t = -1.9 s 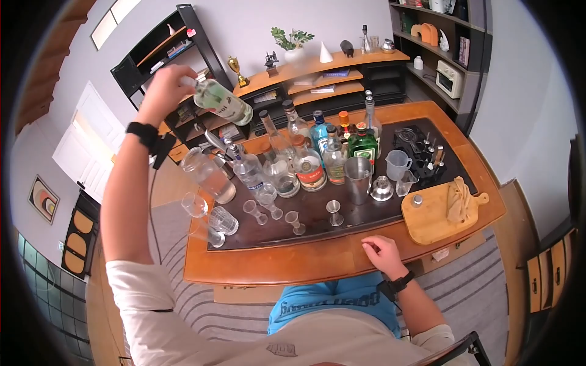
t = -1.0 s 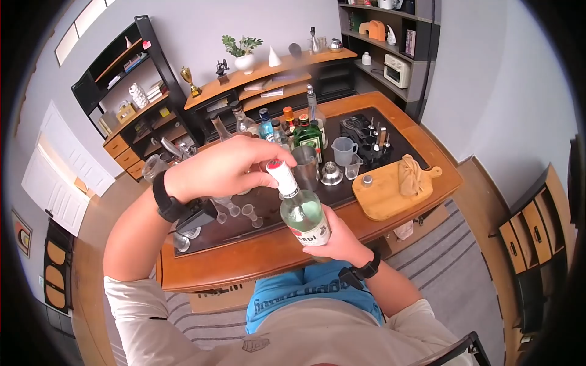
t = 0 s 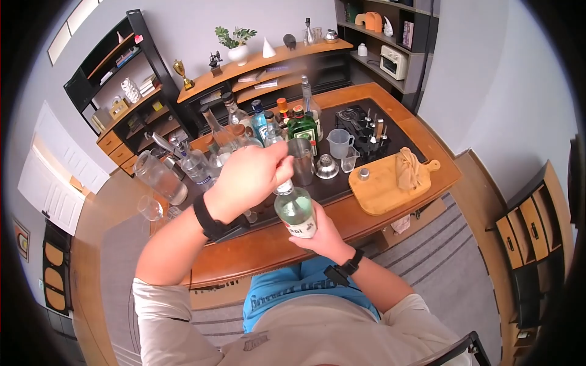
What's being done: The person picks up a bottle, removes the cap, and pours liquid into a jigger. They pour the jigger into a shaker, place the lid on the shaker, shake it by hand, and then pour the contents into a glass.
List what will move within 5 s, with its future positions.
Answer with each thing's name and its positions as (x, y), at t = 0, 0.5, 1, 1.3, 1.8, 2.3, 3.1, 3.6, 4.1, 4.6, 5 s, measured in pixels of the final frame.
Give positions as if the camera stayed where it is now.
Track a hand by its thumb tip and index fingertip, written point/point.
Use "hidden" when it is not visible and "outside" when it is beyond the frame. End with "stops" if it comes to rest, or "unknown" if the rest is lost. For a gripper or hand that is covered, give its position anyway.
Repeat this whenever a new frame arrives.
Bacardi rum bottle: (296, 211) (290, 217) hidden hidden hidden (298, 209) (283, 211) (296, 219) (319, 214) (334, 214) (333, 213)
white and red bottle cap: (278, 183) (280, 185) (281, 186) (285, 186) (294, 180) (313, 152) (362, 185) stops
left hand: (291, 165)/(279, 167) (299, 188)/(282, 188) (309, 190)/(302, 173) (306, 190)/(299, 171) (314, 191)/(307, 173) (309, 182)/(301, 175) (286, 190)/(279, 189) (272, 195)/(267, 194) (303, 217)/(279, 186) (311, 224)/(297, 193) (308, 218)/(298, 192)
right hand: (291, 241)/(303, 199) (291, 230)/(301, 194) (278, 191)/(283, 178) (292, 188)/(284, 178) (297, 184)/(293, 176) (319, 157)/(306, 147) (368, 192)/(373, 178) (344, 242)/(334, 220) (359, 245)/(363, 222) (374, 244)/(385, 220) (370, 243)/(384, 219)

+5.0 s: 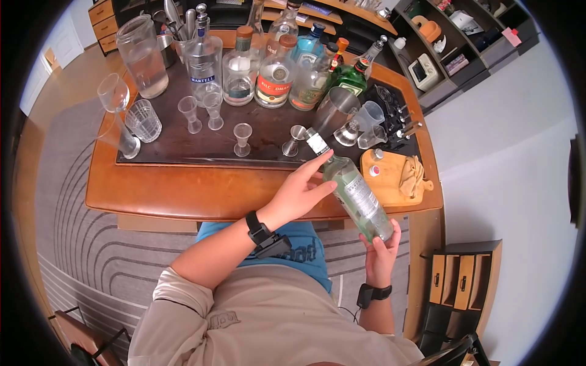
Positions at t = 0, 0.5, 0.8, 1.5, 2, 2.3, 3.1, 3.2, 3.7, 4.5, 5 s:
Bacardi rum bottle: (354, 192) (355, 190) (357, 189) (360, 188) (360, 188) (357, 188) (338, 186) (332, 185) (310, 186) stops
left hand: (334, 188)/(331, 151) (334, 185)/(330, 149) (333, 185)/(331, 150) (333, 184)/(333, 150) (334, 183)/(333, 151) (335, 183)/(335, 150) (320, 193)/(320, 151) (311, 193)/(310, 151) (281, 187)/(279, 151) (279, 183)/(274, 148) (279, 183)/(274, 147)
right hand: (374, 237)/(392, 218) (378, 234)/(396, 215) (380, 234)/(398, 214) (383, 234)/(402, 212) (383, 233)/(403, 213) (379, 234)/(397, 214) (359, 236)/(377, 215) (355, 236)/(373, 214) (340, 234)/(360, 209) (345, 230)/(365, 203) (348, 230)/(369, 203)

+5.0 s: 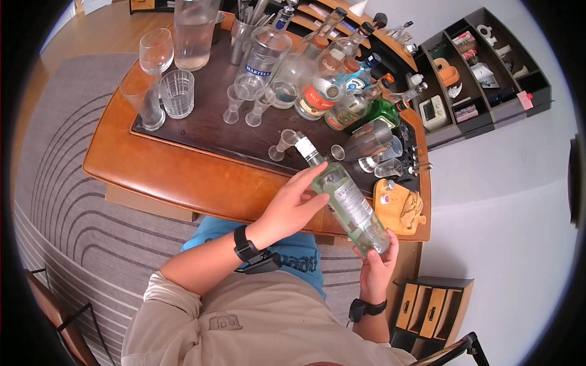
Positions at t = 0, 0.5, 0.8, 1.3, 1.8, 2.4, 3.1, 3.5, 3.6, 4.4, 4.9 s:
Bacardi rum bottle: (348, 202) (348, 202) (348, 202) (347, 201) (340, 198) (345, 185) (364, 192) (375, 195) (376, 195) (372, 187) (373, 190)
white and red bottle cap: (385, 199) (385, 199) (385, 199) (385, 199) (385, 199) (385, 199) (385, 199) (445, 201) (448, 200) (429, 183) (431, 184)
left hand: (325, 198)/(326, 163) (326, 198)/(326, 163) (326, 198)/(326, 163) (328, 198)/(327, 163) (340, 205)/(345, 163) (360, 212)/(387, 195) (353, 208)/(378, 192) (362, 214)/(393, 200) stops
right hand: (370, 249)/(388, 228) (372, 249)/(389, 227) (371, 248)/(389, 228) (368, 248)/(386, 229) (334, 250)/(356, 223) (307, 213)/(333, 183) (387, 202)/(387, 199) (445, 210)/(457, 196) (447, 210)/(457, 197) (431, 195)/(435, 177) (426, 201)/(433, 168)

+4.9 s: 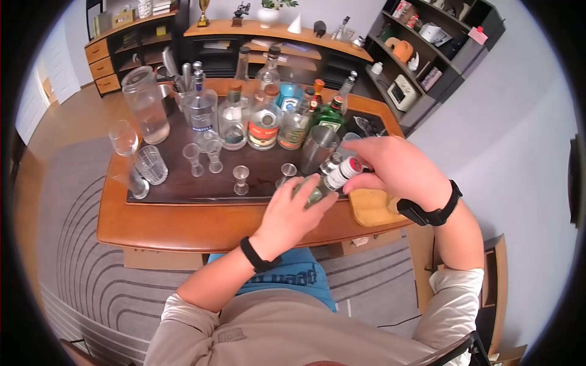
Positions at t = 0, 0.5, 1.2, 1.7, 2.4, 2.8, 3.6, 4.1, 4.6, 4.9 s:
Bacardi rum bottle: (312, 191) (312, 194) (320, 195) (320, 199) (316, 197) (304, 201) (255, 85) (208, 137) (257, 133) (256, 147)
white and red bottle cap: (353, 166) (353, 168) (362, 177) (366, 185) (357, 176) (305, 164) outside (171, 6) (278, 4) (258, 9)
left hand: (315, 215)/(334, 195) (315, 215)/(334, 197) (318, 214)/(339, 199) (321, 216)/(343, 206) (316, 223)/(333, 204) (294, 222)/(327, 202) (211, 54)/(215, 6) (197, 112)/(194, 68) (250, 46)/(255, 12) (263, 59)/outside
right hand: (352, 183)/(348, 150) (355, 179)/(356, 160) (360, 181)/(337, 152) (365, 198)/(345, 167) (352, 193)/(348, 168) (342, 182)/(342, 163) (312, 220)/(312, 213) (262, 226)/(273, 176) (264, 189)/(244, 138) (262, 206)/(236, 149)

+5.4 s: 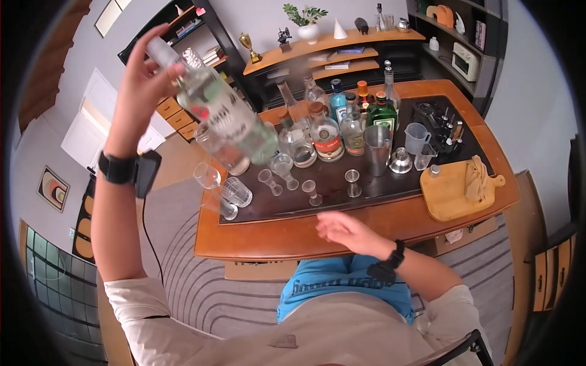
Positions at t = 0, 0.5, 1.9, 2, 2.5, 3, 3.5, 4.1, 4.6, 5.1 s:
Bacardi rum bottle: (223, 112) (247, 72) (270, 114) stops
white and red bottle cap: (157, 48) (209, 37) (258, 91) (256, 91) stops
steel jigger: (353, 183) (353, 183) (353, 183) (353, 183) (353, 183) (353, 183) (352, 182) (360, 181) (413, 163) (399, 128)
clear plastic jigger: (311, 192) (311, 192) (311, 192) (311, 192) (311, 192) (311, 192) (311, 191) (314, 188) (334, 159) (356, 136)
left hand: (184, 67)/(171, 29) (224, 47)/(213, 25) (262, 101)/(258, 89) (262, 102)/(258, 91) (240, 77)/(229, 63) (311, 216)/(309, 202) (322, 206)/(319, 191) (324, 203)/(323, 185) (341, 174)/(342, 157) (359, 152)/(360, 139)
right hand: (326, 238)/(318, 216) (373, 228)/(375, 228) unknown

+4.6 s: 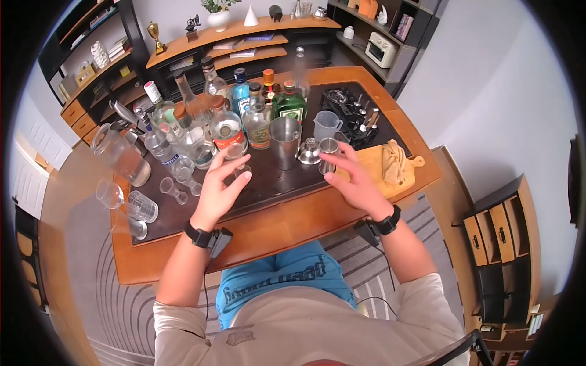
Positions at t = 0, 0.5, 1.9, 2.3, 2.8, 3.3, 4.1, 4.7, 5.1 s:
steel jigger: (328, 156) (309, 119) (308, 112) (272, 135) (225, 162) (216, 168) stops
clear plastic jigger: (238, 159) (261, 131) (256, 119) (209, 156) (209, 174) (200, 178) stops
steel shaker cup: (285, 142) (285, 142) (285, 142) (285, 142) (285, 142) (285, 142) (284, 141) (248, 176) (246, 178)
steel shaker strainer lid: (309, 152) (309, 152) (309, 152) (309, 152) (309, 152) (309, 152) (305, 154) (252, 154) (246, 154)
left hand: (248, 176)/(247, 157) (266, 150)/(266, 135) (245, 144)/(247, 131) (222, 173)/(218, 148) (227, 187)/(211, 168) (240, 224)/(225, 199) (295, 151)/(263, 120) (261, 182)/(221, 146) (257, 184)/(222, 147)
right hand: (324, 178)/(319, 156) (312, 140)/(305, 126) (318, 139)/(317, 132) (276, 169)/(260, 142) (221, 171)/(215, 169) (257, 195)/(253, 186) (305, 151)/(313, 128) (256, 151)/(251, 114) (242, 157)/(235, 125)

